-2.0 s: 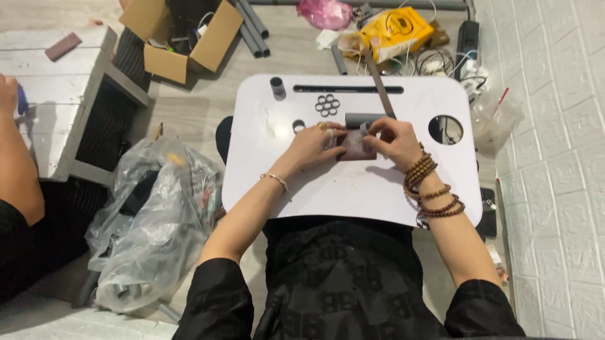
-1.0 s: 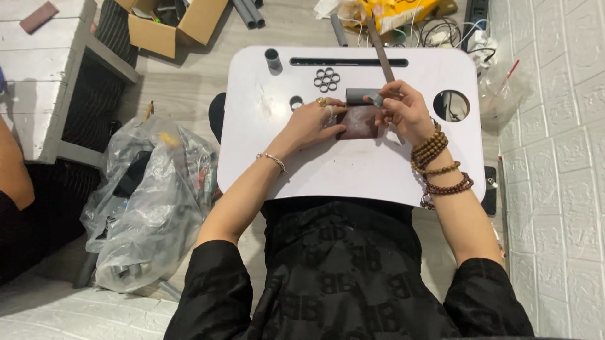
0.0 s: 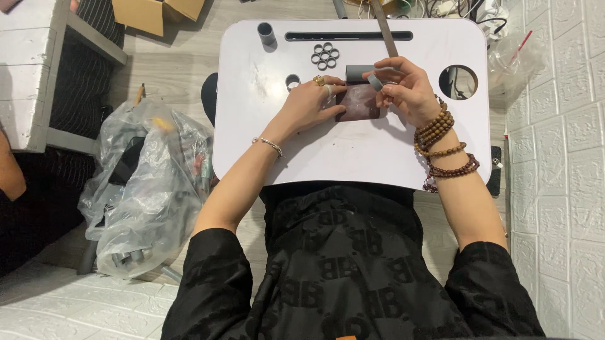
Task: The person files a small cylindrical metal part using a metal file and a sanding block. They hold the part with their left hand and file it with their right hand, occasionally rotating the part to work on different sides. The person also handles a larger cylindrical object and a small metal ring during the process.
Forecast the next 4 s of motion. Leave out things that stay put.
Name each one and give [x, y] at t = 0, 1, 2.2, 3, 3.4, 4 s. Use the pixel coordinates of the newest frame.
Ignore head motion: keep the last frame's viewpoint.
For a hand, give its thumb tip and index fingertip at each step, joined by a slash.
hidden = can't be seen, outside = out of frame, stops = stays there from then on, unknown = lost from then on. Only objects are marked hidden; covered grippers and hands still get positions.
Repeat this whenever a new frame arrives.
short grey pipe ring: [374, 82] [361, 94] [353, 94] [359, 88] [353, 101] [364, 93]
short grey pipe ring: [292, 81] [292, 81] [292, 81] [291, 82] [307, 64] [315, 66]
left hand: [341, 108]/[343, 89] [349, 101]/[356, 79] [345, 99]/[349, 89] [298, 91]/[300, 67] [308, 79]/[308, 54] [314, 83]/[314, 56]
right hand: [385, 90]/[379, 64] [369, 98]/[369, 75] [362, 100]/[361, 90] [366, 95]/[367, 86] [362, 103]/[361, 94] [375, 88]/[372, 80]

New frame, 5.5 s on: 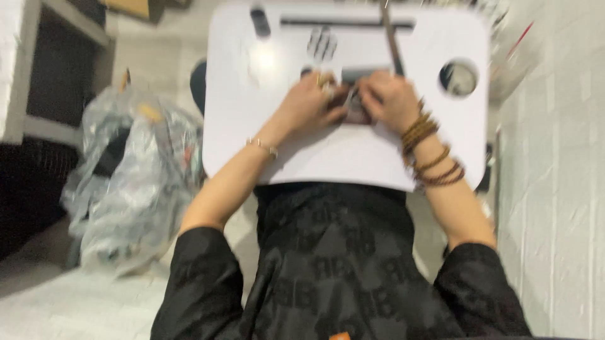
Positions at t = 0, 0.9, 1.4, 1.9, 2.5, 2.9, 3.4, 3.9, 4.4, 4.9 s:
right hand: [360, 93]/[360, 88] [354, 109]/[354, 92] [353, 113]/[358, 96] [355, 109]/[360, 94] [352, 111]/[362, 94] [355, 107]/[366, 92] [353, 110]/[365, 95] [352, 107]/[364, 92] [351, 109]/[363, 92] [354, 105]/[366, 91]

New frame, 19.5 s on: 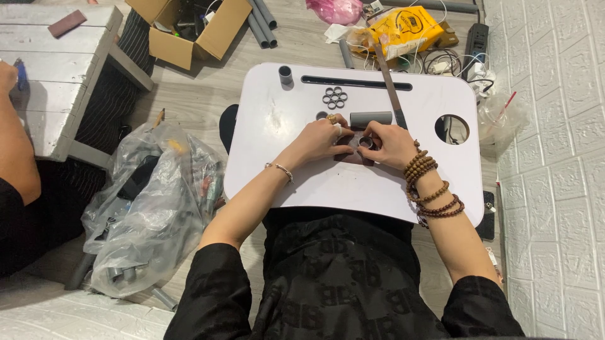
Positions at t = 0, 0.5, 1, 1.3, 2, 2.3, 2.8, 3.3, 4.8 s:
left hand: [352, 152]/[351, 133] [352, 152]/[351, 133] [352, 152]/[351, 133] [351, 152]/[350, 133] [351, 151]/[350, 132] [350, 150]/[349, 132] [351, 150]/[350, 133] [354, 164]/[354, 149] [351, 167]/[350, 150]
right hand: [363, 150]/[368, 137] [363, 150]/[368, 137] [362, 149]/[368, 137] [361, 150]/[367, 137] [360, 146]/[365, 133] [360, 145]/[364, 132] [359, 144]/[364, 130] [371, 155]/[375, 144] [367, 161]/[371, 151]

